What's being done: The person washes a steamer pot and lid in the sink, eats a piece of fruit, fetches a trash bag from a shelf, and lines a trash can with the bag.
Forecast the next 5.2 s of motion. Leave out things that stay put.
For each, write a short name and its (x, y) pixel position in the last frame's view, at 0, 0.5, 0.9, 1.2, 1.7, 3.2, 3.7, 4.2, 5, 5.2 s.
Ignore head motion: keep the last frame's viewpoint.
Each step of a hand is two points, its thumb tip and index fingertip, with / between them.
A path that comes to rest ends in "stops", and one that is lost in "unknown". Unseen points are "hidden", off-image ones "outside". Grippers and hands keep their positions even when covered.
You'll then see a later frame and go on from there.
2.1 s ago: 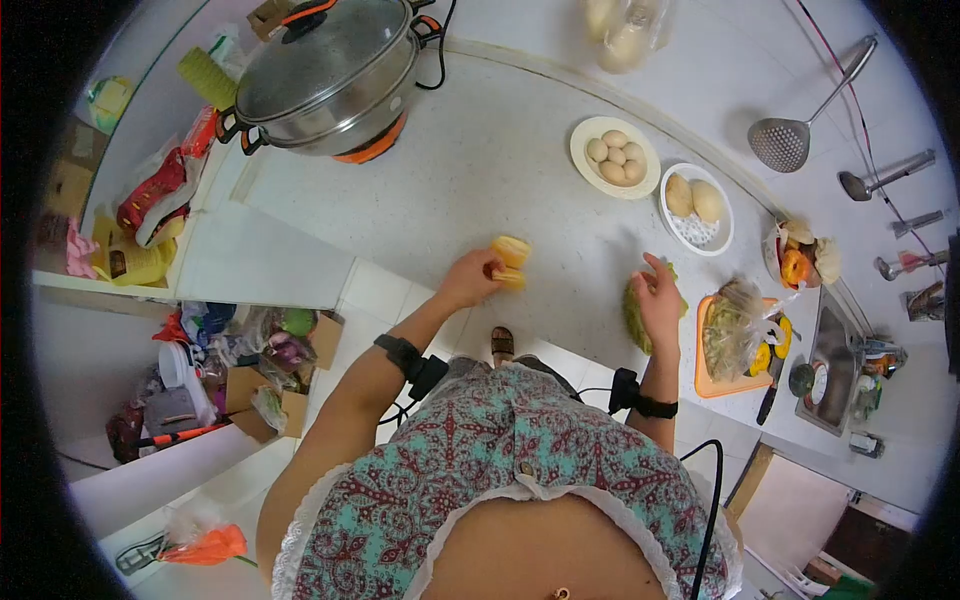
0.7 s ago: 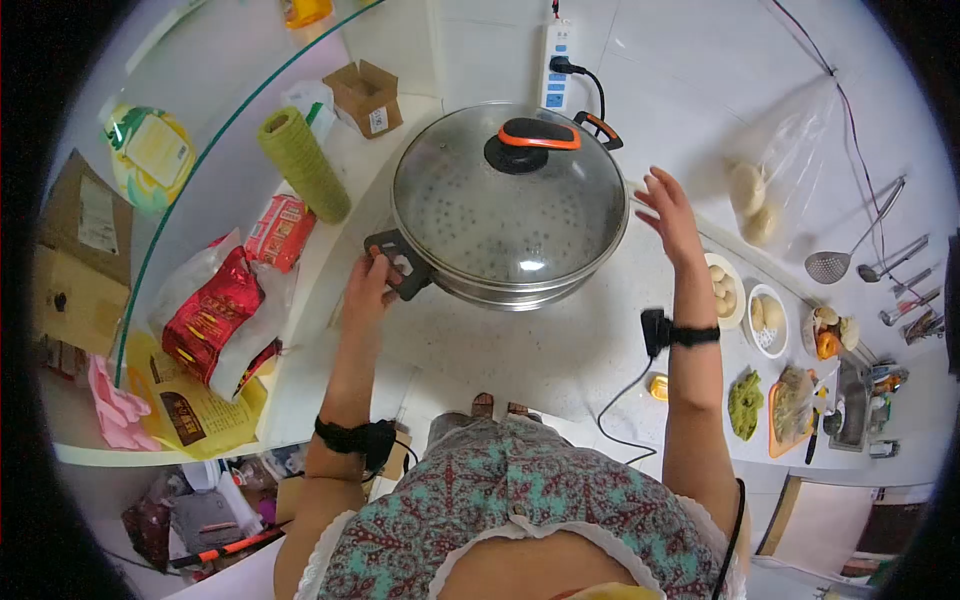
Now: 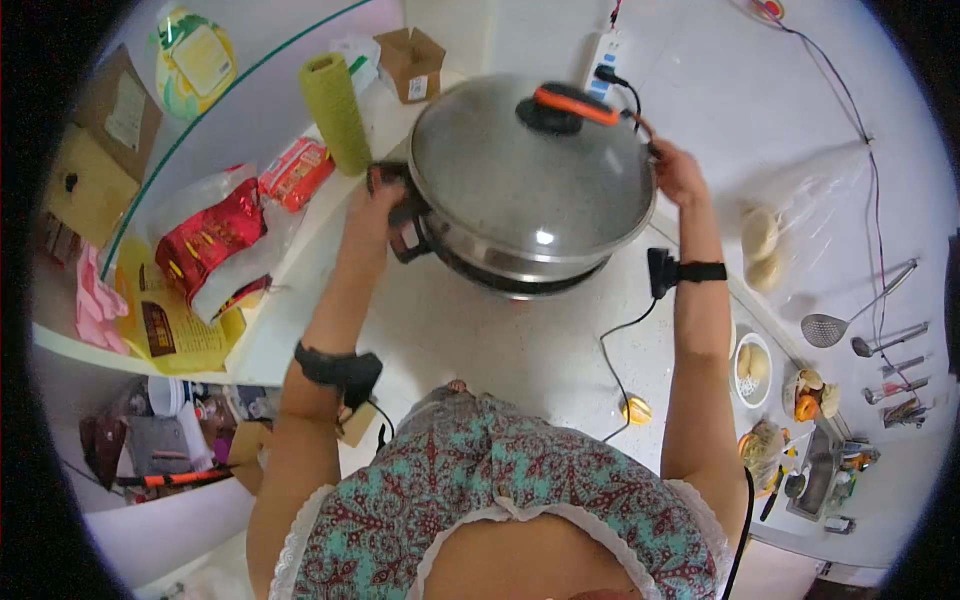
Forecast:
glass lid with orange handle: (531, 165) (571, 108) (556, 186) (556, 204) (605, 241) (678, 329) (727, 335) (746, 309) (780, 315) (774, 327)
perforated steel steamer tray: (528, 195) (555, 151) (533, 211) (534, 227) (580, 245) (670, 351) (711, 333) (723, 311) (718, 277) (704, 265)
left hand: (397, 186)/(396, 178) (387, 90)/(386, 88) (407, 173)/(413, 157) (406, 183)/(418, 173) (472, 160)/(484, 153) (618, 263)/(629, 263) (672, 320)/(686, 301) (699, 308)/(707, 288) (714, 307)/(714, 284) (695, 298)/(692, 276)
right hand: (654, 138)/(645, 141) (737, 120)/(718, 114) (693, 196)/(682, 194) (694, 225)/(684, 221) (720, 308)/(718, 299) (739, 400)/(741, 399) (781, 360)/(780, 356) (793, 316)/(790, 315) (795, 307)/(800, 300) (791, 313)/(798, 299)

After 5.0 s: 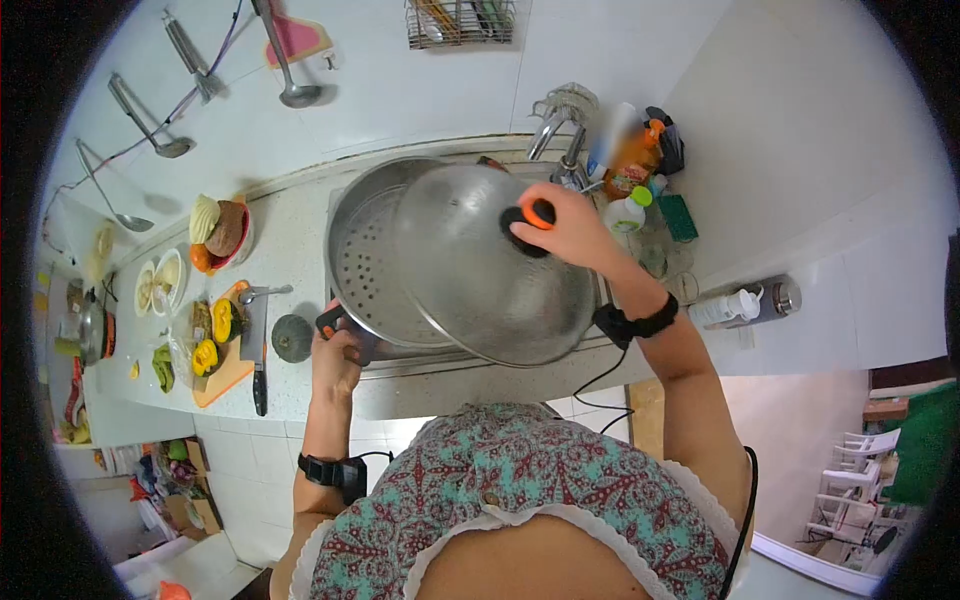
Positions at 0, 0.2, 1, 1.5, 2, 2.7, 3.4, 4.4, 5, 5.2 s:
glass lid with orange handle: (495, 265) (531, 273) (543, 238) (552, 226) (525, 260) (472, 245) (471, 247) (525, 254) (621, 269) (630, 274)
perforated steel steamer tray: (408, 252) (382, 246) (341, 241) (351, 240) (337, 246) (295, 254) (267, 275) (331, 265) (460, 287) (476, 264)
left hand: (355, 339)/(344, 299) (331, 338)/(318, 306) (303, 342)/(284, 310) (311, 341)/(293, 308) (305, 347)/(283, 316) (270, 368)/(239, 340) (255, 400)/(219, 370) (298, 371)/(271, 340) (389, 361)/(398, 335) (401, 349)/(407, 322)
right hand: (516, 232)/(528, 207) (545, 233)/(560, 194) (550, 207)/(563, 215) (559, 189)/(572, 202) (547, 238)/(544, 253) (487, 253)/(465, 245) (487, 241)/(469, 251) (555, 238)/(545, 248) (651, 268)/(633, 273) (659, 271)/(638, 275)

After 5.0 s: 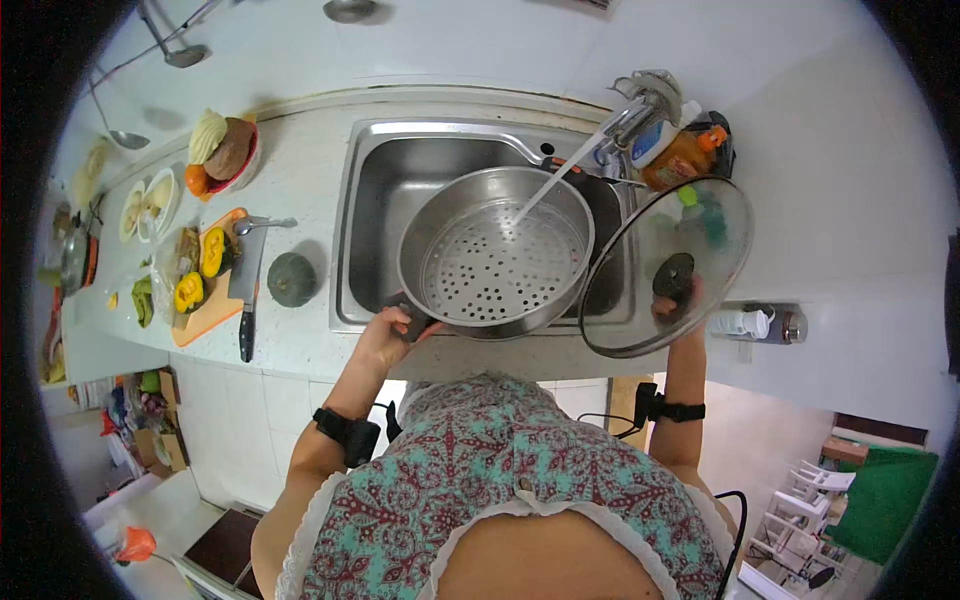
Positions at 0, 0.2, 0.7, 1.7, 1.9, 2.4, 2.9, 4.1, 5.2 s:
glass lid with orange handle: (665, 267) (676, 277) (661, 277) (670, 304) (665, 296) (655, 285) (619, 262) (441, 175) (347, 170)
perforated steel steamer tray: (497, 252) (517, 229) (501, 180) (551, 190) (521, 191) (483, 193) (424, 180) (364, 191) (355, 185)
left hand: (406, 323)/(418, 294) (420, 310)/(428, 279) (395, 243)/(407, 204) (526, 146)/(563, 145) (494, 138)/(528, 132) (389, 187)/(423, 165) (307, 268)/(317, 237) (311, 287)/(295, 259) (298, 262)/(286, 257)
right hand: (694, 273)/(676, 274) (703, 280)/(682, 278) (689, 282)/(668, 283) (705, 319)/(688, 317) (701, 312)/(683, 310) (692, 299)/(672, 297) (653, 269)/(630, 275) (458, 157)/(466, 169) (327, 148)/(341, 115)

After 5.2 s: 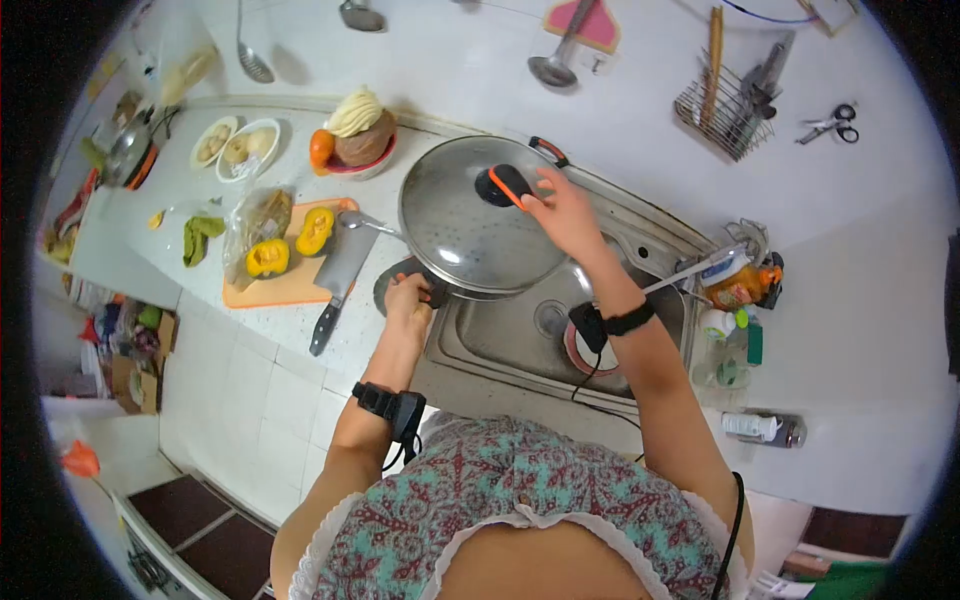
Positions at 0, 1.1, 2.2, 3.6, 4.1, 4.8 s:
chrome faucet handle: (691, 289) (695, 285) (715, 321) hidden hidden hidden
left hand: (424, 282)/(406, 271) (370, 240)/(348, 221) (422, 426)/(412, 400) (117, 425)/(118, 423) (76, 276)/(79, 272) (95, 178)/(97, 179)
right hand: (527, 200)/(540, 175) (709, 277)/(701, 274) (590, 384)/(592, 360) (85, 310)/(85, 308) (96, 219)/(98, 214) (112, 163)/(122, 157)

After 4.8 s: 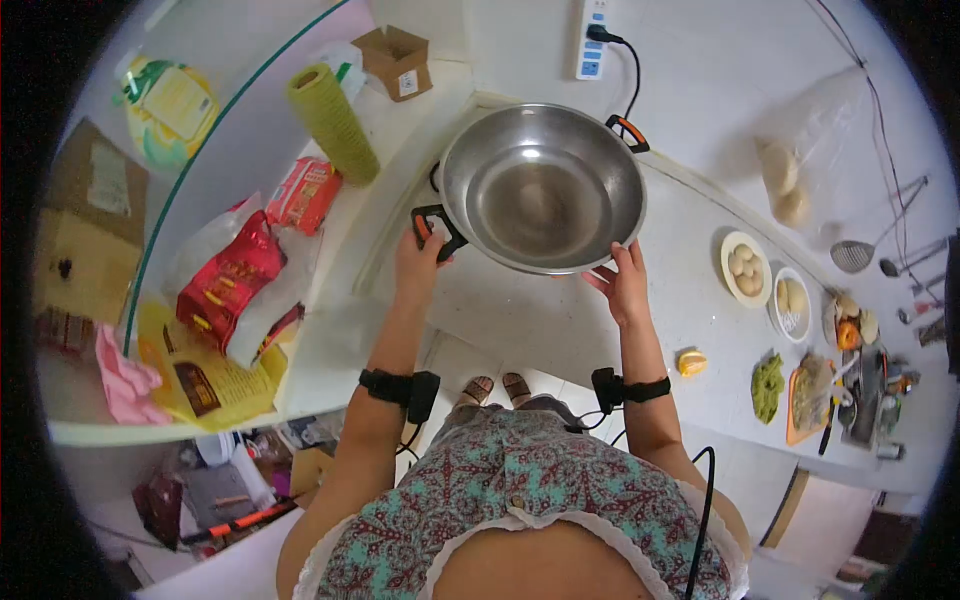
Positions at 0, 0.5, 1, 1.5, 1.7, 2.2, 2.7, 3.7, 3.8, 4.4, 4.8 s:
steel electric pot with orange base: (542, 189) (503, 200) (489, 212) (507, 239) (519, 241) (519, 240) (506, 241) (501, 244) (505, 247) (560, 353) (685, 487)
black power cord: (636, 87) (636, 87) (636, 87) (636, 87) (636, 87) (620, 132) (622, 152) (576, 177) stops
left hand: (437, 229)/(435, 231) (387, 246)/(384, 245) (374, 270)/(374, 268) (432, 371)/(456, 361) (426, 320)/(434, 315) (434, 250)/(434, 232) (415, 235)/(411, 223) (430, 358)/(444, 358) (417, 351)/(430, 353) (391, 278)/(411, 292) (687, 401)/(679, 410)
right hand: (615, 244)/(617, 231) (566, 263)/(577, 243) (560, 267)/(571, 250) (599, 278)/(598, 273) (576, 299)/(583, 293) (569, 299)/(595, 276) (575, 302)/(605, 277) (542, 126)/(545, 132) (560, 129)/(562, 139) (728, 390)/(722, 382) (750, 573)/(760, 559)

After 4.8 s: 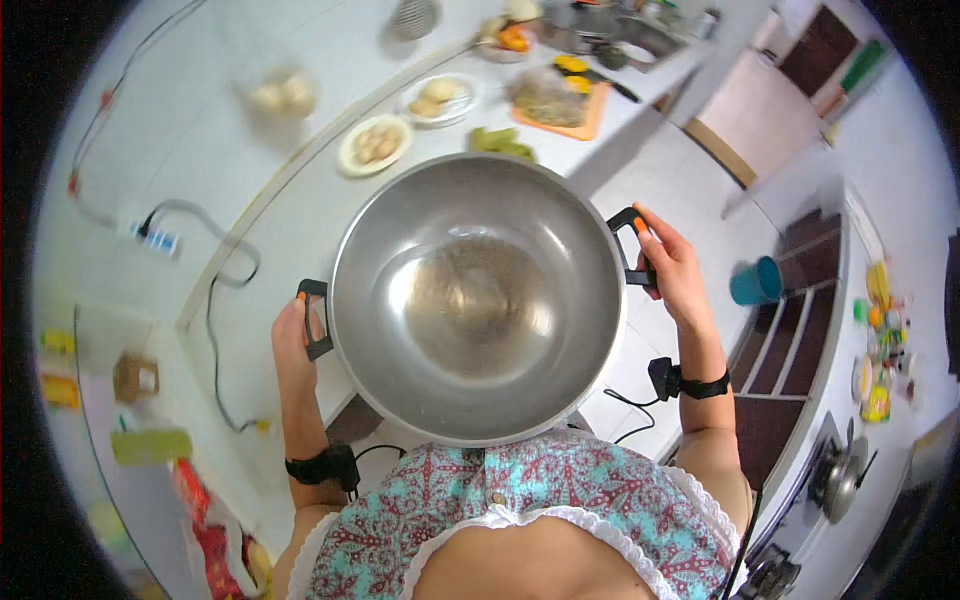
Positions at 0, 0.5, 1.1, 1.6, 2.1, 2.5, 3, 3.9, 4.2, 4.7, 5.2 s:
steel electric pot with orange base: (477, 298) (731, 170) (749, 85) (719, 41) (679, 19) (668, 15) (659, 8) (689, 13) (701, 32) (738, 137) (675, 261)
left hand: (294, 301)/(317, 305) (627, 112)/(634, 127) (692, 48)/(696, 56) (673, 35)/(678, 41) (644, 37)/(650, 40) (645, 47)/(651, 48) (650, 52)/(655, 51) (665, 37)/(667, 39) (694, 58)/(696, 63) (784, 221)/(778, 218) (749, 401)/(743, 389)
right hand: (642, 234)/(634, 212) (803, 178)/(795, 171) (796, 96)/(792, 94) (743, 24)/(737, 24) outside outside outside outside (693, 0)/outside (687, 71)/(675, 70) (581, 159)/(559, 168)

